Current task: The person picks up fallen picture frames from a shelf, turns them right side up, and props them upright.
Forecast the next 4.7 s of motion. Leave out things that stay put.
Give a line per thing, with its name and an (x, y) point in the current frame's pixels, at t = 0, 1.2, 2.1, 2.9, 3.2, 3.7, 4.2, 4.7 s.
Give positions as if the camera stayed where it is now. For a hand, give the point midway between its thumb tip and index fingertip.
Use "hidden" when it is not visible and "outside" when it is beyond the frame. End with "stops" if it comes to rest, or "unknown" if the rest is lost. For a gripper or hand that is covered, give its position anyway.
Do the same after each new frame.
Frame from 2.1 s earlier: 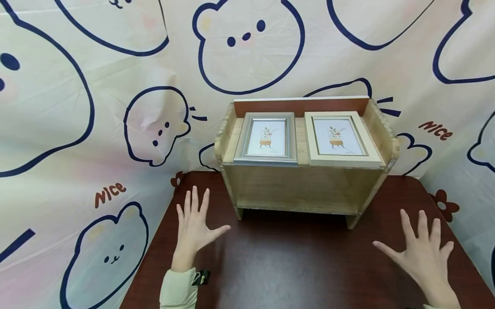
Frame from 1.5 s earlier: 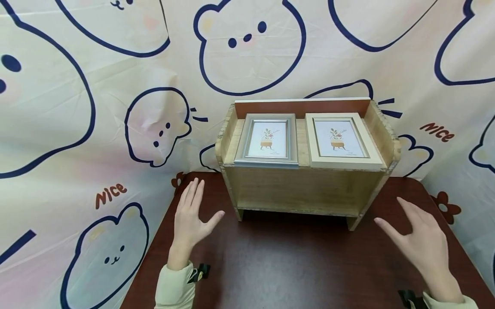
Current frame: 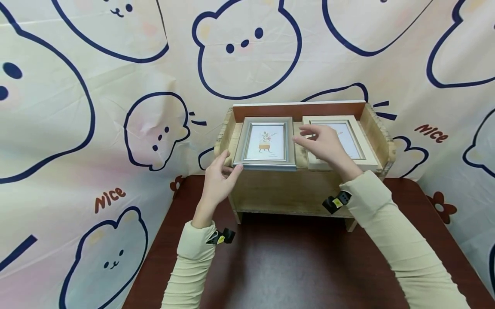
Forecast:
silver-gray picture frame: (266, 142) (265, 141) (265, 138) (268, 127) (269, 123) (269, 119) stops
left hand: (230, 157) (234, 156) (234, 159) (236, 152) (238, 148) stops
right hand: (290, 133) (288, 136) (286, 136) (290, 126) (291, 123) (293, 117) (295, 93) (293, 88)

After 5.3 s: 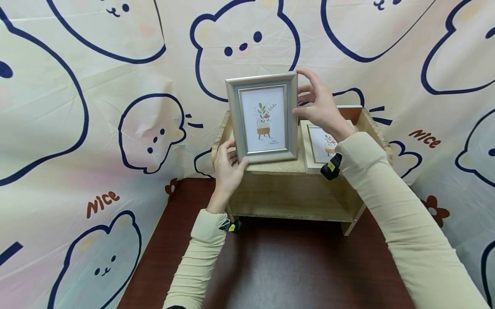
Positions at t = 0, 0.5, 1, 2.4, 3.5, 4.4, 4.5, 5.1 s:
left hand: (237, 151) (230, 125) (230, 125) (237, 134) (243, 136) stops
right hand: (289, 89) (290, 90) (289, 90) (278, 76) (274, 77) (259, 91) (259, 91) (255, 94)

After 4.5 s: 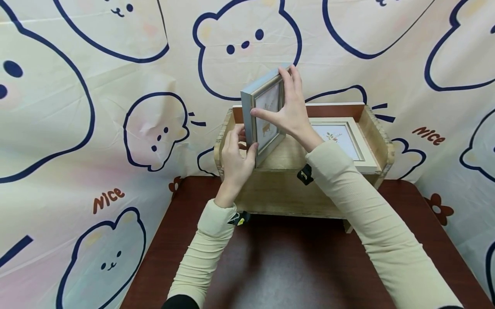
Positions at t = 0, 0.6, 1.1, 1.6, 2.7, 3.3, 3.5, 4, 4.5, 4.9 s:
silver-gray picture frame: (266, 117) (265, 117) (264, 116) (264, 115) (271, 114) (267, 114) (265, 114) (255, 116) stops
left hand: (246, 134) (246, 133) (246, 135) (253, 135) (258, 134) (247, 137) (242, 137) (234, 140) stops
right hand: (260, 89) (256, 92) (253, 95) (257, 95) (264, 97) (260, 97) (254, 98) (235, 101) stops

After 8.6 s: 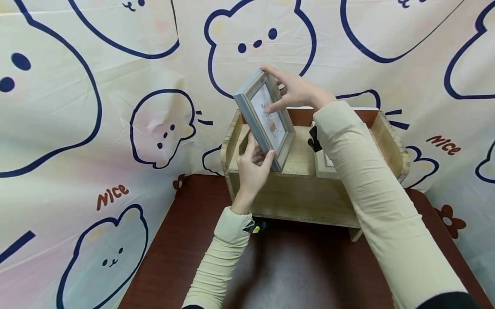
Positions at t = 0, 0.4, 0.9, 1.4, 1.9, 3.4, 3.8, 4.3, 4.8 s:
left hand: (258, 139) (254, 140) (247, 138) (241, 136) (239, 134) (238, 128) (236, 127) (235, 126) (271, 142)
right hand: (258, 88) (270, 86) (278, 86) (283, 86) (287, 86) (296, 89) (297, 90) (300, 91) (336, 119)

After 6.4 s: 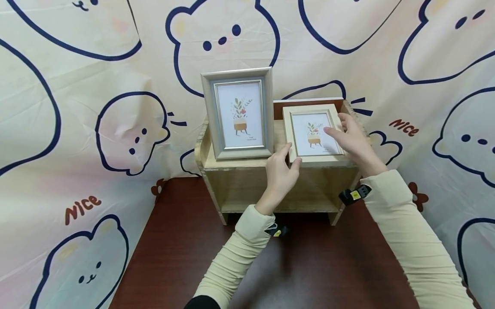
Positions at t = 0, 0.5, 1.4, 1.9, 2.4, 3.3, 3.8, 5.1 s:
cream picture frame: (316, 134) (317, 128) (321, 120) (323, 118) (324, 118) (324, 116) stops
left hand: (291, 150) (290, 149) (292, 148) (289, 144) (290, 145) (287, 141) (286, 128) (291, 135)
right hand: (328, 119) (335, 114) (343, 114) (348, 112) (351, 97) (355, 87) (355, 86) (344, 81)

